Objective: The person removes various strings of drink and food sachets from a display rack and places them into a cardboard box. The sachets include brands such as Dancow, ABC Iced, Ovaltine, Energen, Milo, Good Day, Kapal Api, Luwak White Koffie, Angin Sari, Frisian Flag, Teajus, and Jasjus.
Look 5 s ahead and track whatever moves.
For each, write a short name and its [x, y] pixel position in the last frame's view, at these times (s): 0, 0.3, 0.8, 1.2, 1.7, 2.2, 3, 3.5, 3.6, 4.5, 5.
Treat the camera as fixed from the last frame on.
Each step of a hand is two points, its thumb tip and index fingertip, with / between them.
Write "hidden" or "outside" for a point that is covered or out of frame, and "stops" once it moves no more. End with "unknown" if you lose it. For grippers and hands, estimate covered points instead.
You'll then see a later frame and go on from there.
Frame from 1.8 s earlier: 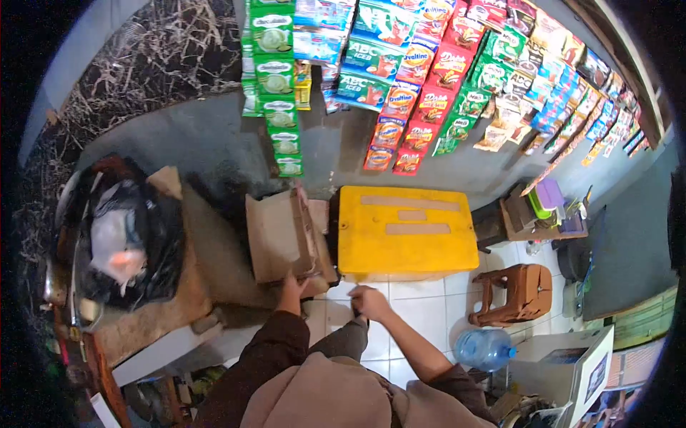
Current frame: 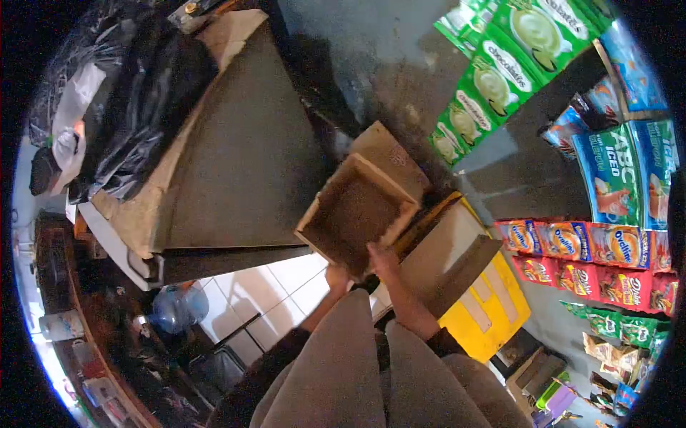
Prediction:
deep cardboard box: [357, 216] [363, 225] [432, 373] outside [510, 354] [530, 370] stops
green Chocolatos sachet strip: [498, 80] [498, 80] [498, 80] [498, 80] [498, 80] [498, 80] [518, 0] hidden hidden hidden [583, 239]
left hand: [346, 264]/[340, 265] [346, 297]/[342, 287] outside/[352, 404] outside [480, 396]/[480, 393] [535, 399]/[551, 342] unknown
right hand: [371, 251]/[376, 247] [398, 283]/[402, 284] outside/[486, 421] outside [499, 384]/[506, 379] [572, 398]/[592, 378] unknown

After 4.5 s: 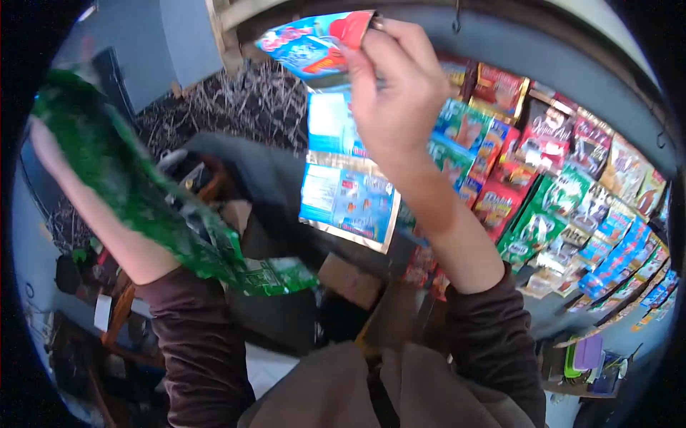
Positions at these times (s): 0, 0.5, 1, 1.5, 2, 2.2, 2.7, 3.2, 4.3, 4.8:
green Chocolatos sachet strip: [150, 198] [356, 243] [411, 264] [397, 318] [392, 313] [388, 317] stops
light blue Good Day sachet strip: [338, 139] [409, 253] [441, 282] [415, 326] [413, 314] [410, 320] stops
yellow Dancow sachet strip: [366, 186] [366, 186] [366, 186] [366, 186] [366, 186] [366, 186] [366, 186] [366, 118] [361, 90] [371, 90]
blue and brown Zee sachet strip: [387, 140] [387, 140] [387, 140] [387, 140] [387, 140] [387, 140] [387, 140] [389, 126] [397, 95] [406, 100]
left hand: [69, 94]/[87, 74] [333, 178]/[343, 169] [403, 240]/[406, 229] [396, 301]/[397, 293] [389, 309]/[391, 294] [356, 214]/[352, 200] [391, 110]/[380, 97] [355, 46]/[335, 43] [338, 15]/[345, 26] [357, 4]/outside
right hand: [360, 57]/[359, 48] [406, 250]/[409, 227] [428, 281]/[429, 270] [415, 312]/[414, 307] [404, 321]/[411, 311] [416, 257]/[420, 245] [460, 143]/[491, 140] [402, 72]/[417, 71] [408, 3]/[401, 10] [398, 17]/[411, 25]

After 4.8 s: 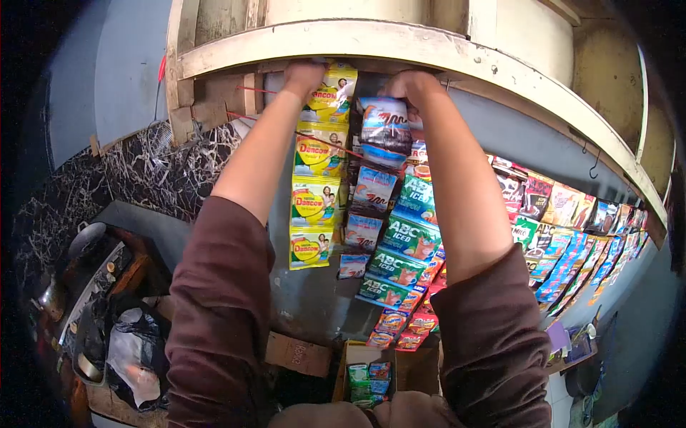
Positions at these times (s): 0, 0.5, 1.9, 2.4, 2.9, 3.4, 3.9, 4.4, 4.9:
yellow Dancow sachet strip: [319, 166] [321, 181] [321, 197] [314, 193] [314, 199] [314, 199] [315, 184] [311, 211] [336, 202]
blue and brown Zee sachet strip: [375, 182] [366, 194] [363, 194] [365, 185] [363, 189] [361, 189] [360, 191] [367, 206] [366, 199]
left hand: [324, 70]/[316, 60] [326, 96]/[330, 112] [321, 86]/[327, 98] [313, 85]/[320, 98] [320, 82]/[318, 74] [316, 94]/[312, 91] [305, 73]/[302, 73] [308, 116]/[286, 101] [348, 230]/[342, 214]
right hand: [375, 93]/[387, 102] [398, 99]/[390, 111] [394, 100]/[380, 108] [376, 107]/[379, 89] [368, 109]/[384, 89] [361, 124]/[375, 104] [356, 107]/[361, 94] [330, 123]/[334, 112] [349, 141]/[344, 131]

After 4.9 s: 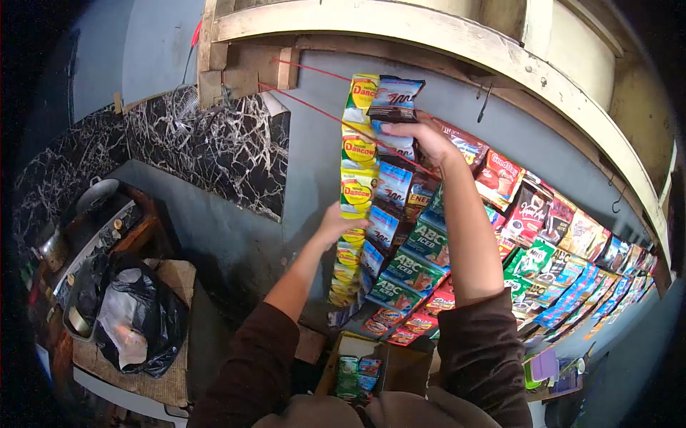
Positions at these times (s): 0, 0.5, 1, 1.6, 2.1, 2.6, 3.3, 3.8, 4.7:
yellow Dancow sachet strip: [357, 190] [357, 198] [331, 235] [343, 233] [337, 226] [267, 333] [375, 315] [393, 318] [400, 326]
blue and brown Zee sachet strip: [390, 193] [384, 218] [360, 247] [375, 242] [368, 243] [326, 337] [401, 323] [418, 328] [417, 310]
left hand: [366, 221]/[362, 204] [362, 261]/[361, 251] [336, 293]/[333, 279] [349, 292]/[345, 278] [341, 304]/[336, 284] [324, 307]/[317, 297] [377, 290]/[367, 278] [379, 289]/[384, 291] [395, 310]/[392, 313]
right hand: [384, 130]/[379, 119] [384, 122]/[412, 140] [389, 221]/[407, 222] [421, 93]/[433, 107] [404, 80]/[403, 79] [337, 348]/[339, 331] [415, 308]/[423, 315] [431, 307]/[430, 307] [426, 305]/[427, 308]

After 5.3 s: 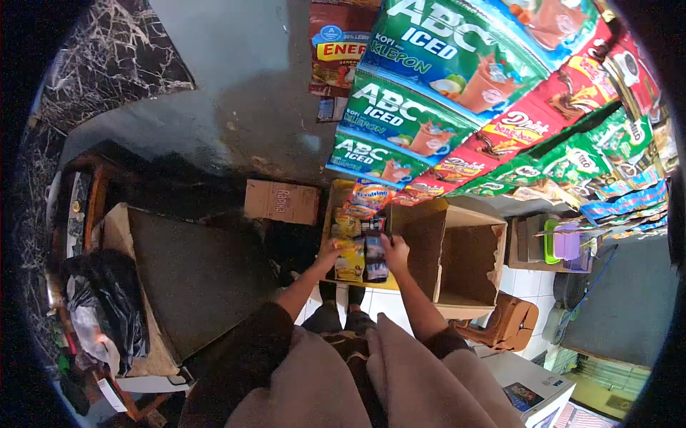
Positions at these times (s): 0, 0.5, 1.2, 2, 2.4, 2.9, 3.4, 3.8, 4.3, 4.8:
blue and brown Zee sachet strip: [375, 251] [379, 246] [379, 267] stops
teal ABC Iced sachet strip: [434, 80] [434, 80] [444, 65] outside hidden [291, 134] hidden hidden hidden [303, 398]
red Drink Beng-Beng sachet strip: [514, 126] [514, 126] [493, 159] [591, 152] hidden [507, 195] [611, 118] hidden hidden [490, 265]
left hand: [344, 250]/[342, 242] [304, 187]/[299, 174] outside unknown
right hand: [381, 239]/[390, 240] [381, 280]/[379, 255] [595, 84]/[610, 111] unknown

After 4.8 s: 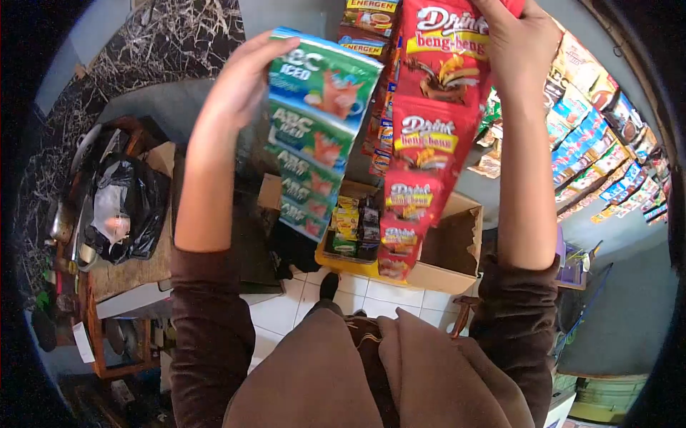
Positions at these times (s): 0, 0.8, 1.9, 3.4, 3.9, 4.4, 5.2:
teal ABC Iced sachet strip: [313, 134] [343, 228] [342, 216] stops
red Drink Beng-Beng sachet strip: [427, 139] [366, 238] [368, 227] [365, 221] stops
red Good Day sachet strip: outside outside outside [417, 45] [339, 230] [346, 242] [376, 201]
black and red Kapal Api sachet strip: [502, 15] [502, 15] [502, 15] [486, 105] [367, 224] [365, 236] [395, 208]
left hand: [293, 39]/[303, 39] [338, 219]/[338, 220] [339, 159]/[342, 150] [377, 43]/[384, 23] [343, 227]/[348, 219] [339, 240]/[340, 240] outside
right hand: outside [367, 218]/[369, 212] [367, 209]/[364, 197] [485, 120]/[506, 79] [372, 218]/[370, 213] [369, 240]/[368, 233] [455, 23]/[474, 21]

